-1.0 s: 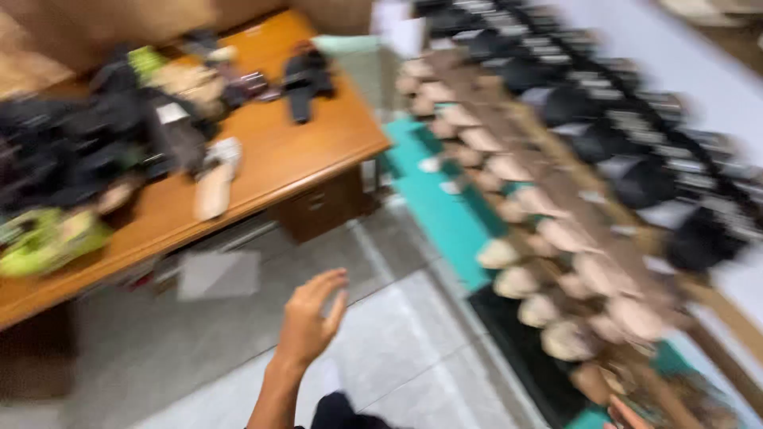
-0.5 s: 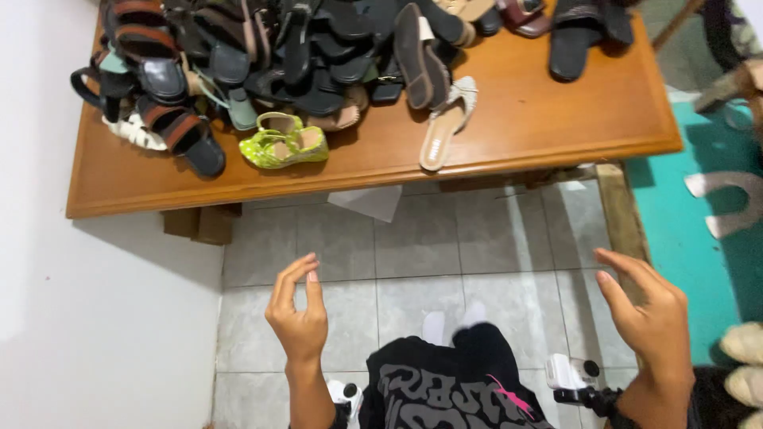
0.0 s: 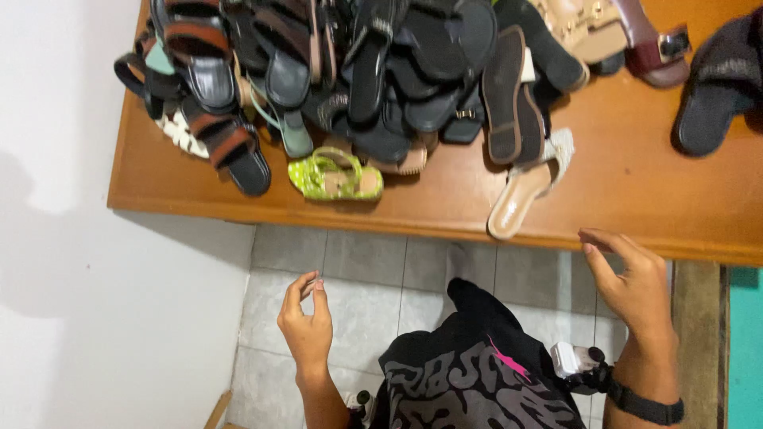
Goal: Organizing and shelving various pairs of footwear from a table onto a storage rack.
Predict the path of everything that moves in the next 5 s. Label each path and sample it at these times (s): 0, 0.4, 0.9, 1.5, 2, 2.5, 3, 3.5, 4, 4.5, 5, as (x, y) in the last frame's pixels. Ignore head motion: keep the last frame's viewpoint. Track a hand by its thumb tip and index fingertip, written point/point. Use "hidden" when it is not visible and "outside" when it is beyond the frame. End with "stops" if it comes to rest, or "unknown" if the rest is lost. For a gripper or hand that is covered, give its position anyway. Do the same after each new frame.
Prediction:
pair of brown slide sandals with cream and black straps: (513, 98) (513, 98) (488, 109) (488, 123) (398, 170) (531, 370) outside outside outside outside outside
left hand: (319, 283)/(314, 274) (285, 188)/(283, 181) (278, 147)/(282, 142) (340, 160)/(348, 150) (430, 209)/(443, 193) (541, 346)/(568, 321) outside outside outside outside outside
right hand: (587, 246)/(586, 231) (492, 139)/(519, 114) (468, 156)/(517, 132) (470, 181)/(514, 163) (407, 235)/(415, 230) (487, 419)/outside outside outside outside outside outside

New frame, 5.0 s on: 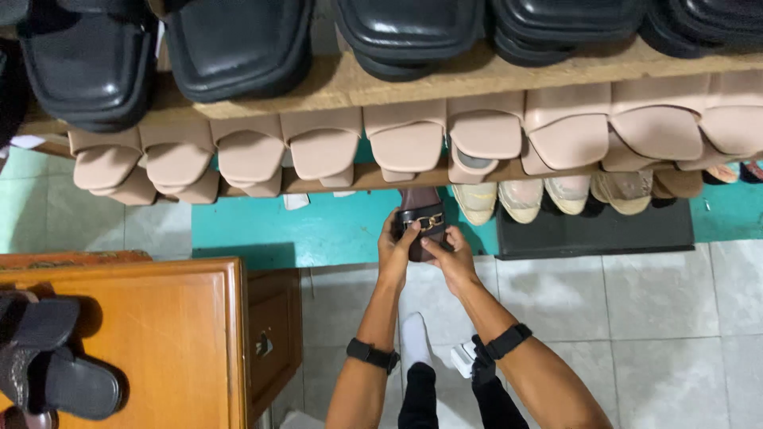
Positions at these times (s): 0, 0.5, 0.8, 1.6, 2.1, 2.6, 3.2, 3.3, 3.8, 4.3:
pair of brown slide sandals with cream and black straps: (422, 220) (434, 194) (436, 195) (472, 219) (472, 219) hidden hidden hidden hidden hidden
left hand: (416, 225)/(402, 208) (419, 185)/(419, 182) (421, 191)/(419, 180) (388, 325)/(384, 302) outside outside outside outside outside outside
right hand: (423, 243)/(433, 233) (433, 213)/(446, 196) (444, 222)/(452, 207) (483, 327)/(475, 306) outside outside outside outside outside outside

